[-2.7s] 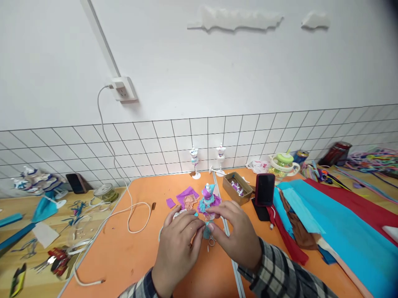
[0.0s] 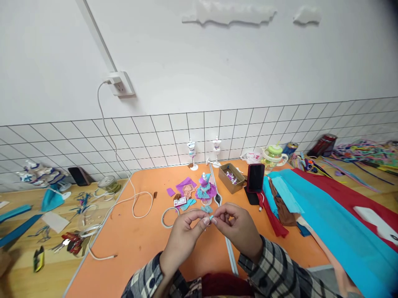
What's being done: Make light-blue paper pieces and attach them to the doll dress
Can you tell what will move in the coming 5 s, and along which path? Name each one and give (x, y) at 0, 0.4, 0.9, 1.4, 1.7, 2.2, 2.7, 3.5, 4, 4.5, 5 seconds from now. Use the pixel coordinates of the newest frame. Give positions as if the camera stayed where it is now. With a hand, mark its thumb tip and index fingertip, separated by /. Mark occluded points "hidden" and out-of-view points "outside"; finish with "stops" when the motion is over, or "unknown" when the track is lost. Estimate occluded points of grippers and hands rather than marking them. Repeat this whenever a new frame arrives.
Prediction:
pleated light-blue paper piece: (210, 220) (206, 236) (210, 230) (209, 220) (207, 220) (206, 227) (206, 228) (207, 217) (212, 222) stops
left hand: (209, 218)/(211, 224) (210, 224)/(212, 239) (211, 234)/(210, 235) (210, 219)/(207, 219) (205, 215)/(206, 215) (200, 211)/(206, 210) (208, 222)/(208, 223) (212, 221)/(208, 207) (213, 222)/(207, 205) (211, 221)/(205, 206) (209, 220)/(202, 203)
right hand: (214, 220)/(213, 219) (211, 229)/(211, 229) (214, 230)/(210, 214) (209, 226)/(209, 220) (212, 225)/(214, 225) (214, 232)/(214, 231) (214, 232)/(214, 231) (211, 220)/(210, 218) (211, 219)/(209, 214) (213, 223)/(214, 222) (213, 228)/(210, 212)

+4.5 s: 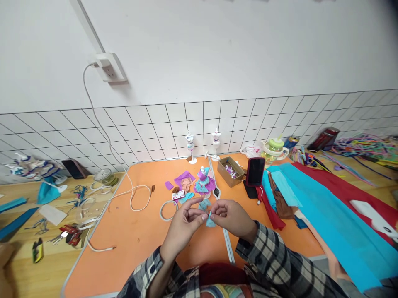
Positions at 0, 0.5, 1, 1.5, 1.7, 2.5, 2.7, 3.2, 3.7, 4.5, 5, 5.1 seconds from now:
pleated light-blue paper piece: (210, 221) (209, 218) (208, 216) (208, 214) (207, 214) (209, 216) (207, 218) (212, 199) (207, 189) (207, 189) (205, 186) (205, 186)
left hand: (209, 216)/(203, 200) (207, 215)/(200, 198) (210, 219)/(207, 219) (209, 218)/(209, 215) (211, 219)/(209, 215) (207, 217)/(207, 216) (207, 214)/(208, 220) (201, 203)/(198, 193) (205, 192)/(203, 174) (208, 187)/(206, 177) stops
right hand: (212, 218)/(212, 216) (211, 223)/(208, 207) (210, 210)/(209, 207) (211, 213)/(211, 213) (211, 212)/(211, 211) (209, 213)/(210, 212) (208, 213)/(207, 207) (214, 196)/(214, 197) (209, 186)/(208, 187) stops

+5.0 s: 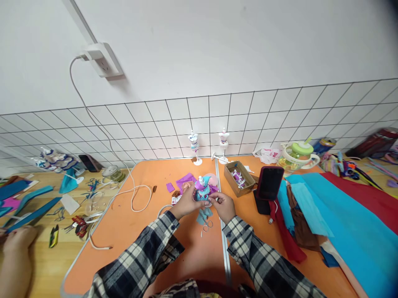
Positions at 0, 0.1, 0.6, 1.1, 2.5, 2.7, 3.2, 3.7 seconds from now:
left hand: (208, 202)/(206, 185) (209, 202)/(207, 186) (206, 198)/(206, 187) (206, 197)/(207, 188) (204, 197)/(207, 188) (204, 195)/(204, 184) (206, 198)/(203, 188) (203, 198)/(204, 189)
right hand: (209, 199)/(208, 199) (210, 198)/(208, 198) (208, 197)/(208, 197) (208, 196)/(209, 197) (214, 202)/(213, 201) (210, 207)/(209, 206) (213, 204)/(213, 204) (214, 203)/(214, 201)

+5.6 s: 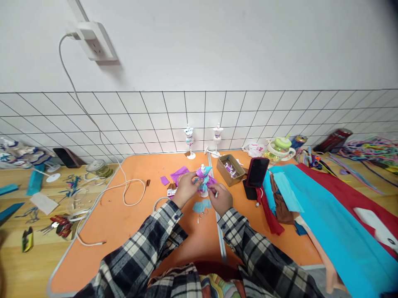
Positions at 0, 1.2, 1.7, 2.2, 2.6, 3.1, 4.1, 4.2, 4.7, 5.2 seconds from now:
pleated light-blue paper piece: hidden (193, 205) (192, 210) (190, 215) (194, 216) (195, 219) (191, 214) (192, 217) (195, 215) (193, 200)
mannequin with purple and blue doll dress: (204, 180) (193, 202) (193, 204) (191, 209) (192, 209) (193, 211) (190, 205) (192, 208) (194, 206) (191, 194)
right hand: (210, 189)/(209, 188) (200, 203)/(203, 208) (201, 208)/(201, 211) (201, 219)/(197, 218) (204, 213)/(202, 212) (206, 212)/(203, 213) (204, 219)/(202, 213) (207, 215)/(204, 211) (207, 210)/(207, 206) (207, 221)/(197, 216)

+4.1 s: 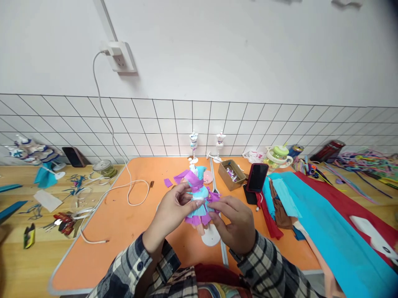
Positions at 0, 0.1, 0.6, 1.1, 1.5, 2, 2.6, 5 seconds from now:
pleated light-blue paper piece: (200, 207) (201, 210) (203, 209) (200, 197) (200, 183) (200, 185) (198, 188) hidden
mannequin with purple and blue doll dress: (200, 199) (201, 202) (203, 201) (199, 192) (200, 178) (202, 180) (200, 183) (206, 187)
left hand: (203, 202)/(199, 190) (204, 205)/(202, 193) (204, 205)/(204, 191) (199, 192)/(197, 180) (202, 177)/(202, 168) (208, 188)/(205, 168) (203, 176)/(201, 168) (207, 184)/(208, 179)
right hand: (213, 212)/(210, 206) (215, 208)/(212, 205) (215, 204)/(214, 201) (213, 216)/(204, 210) (209, 201)/(208, 192) (207, 200)/(203, 207) (206, 202)/(204, 206) (211, 192)/(211, 192)

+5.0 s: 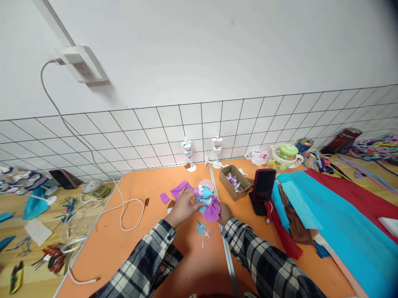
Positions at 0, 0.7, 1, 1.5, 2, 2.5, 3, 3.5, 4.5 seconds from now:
flat light-blue paper piece: hidden hidden hidden hidden (225, 235) (228, 229) (207, 228) (207, 226) (204, 231)
left hand: (206, 203)/(206, 197) (209, 202)/(208, 198) (209, 202)/(208, 199) (208, 204)/(209, 196) (205, 208)/(201, 189) (178, 248)/(183, 241) (189, 251)/(194, 244) (198, 244)/(202, 244) (155, 249)/(161, 246)
right hand: (212, 208)/(213, 207) (216, 211)/(221, 201) (218, 212)/(224, 202) (215, 213)/(223, 201) (227, 240)/(223, 231) (242, 246)/(235, 233) (211, 241)/(207, 228) (213, 238)/(207, 229) (217, 257)/(207, 248)

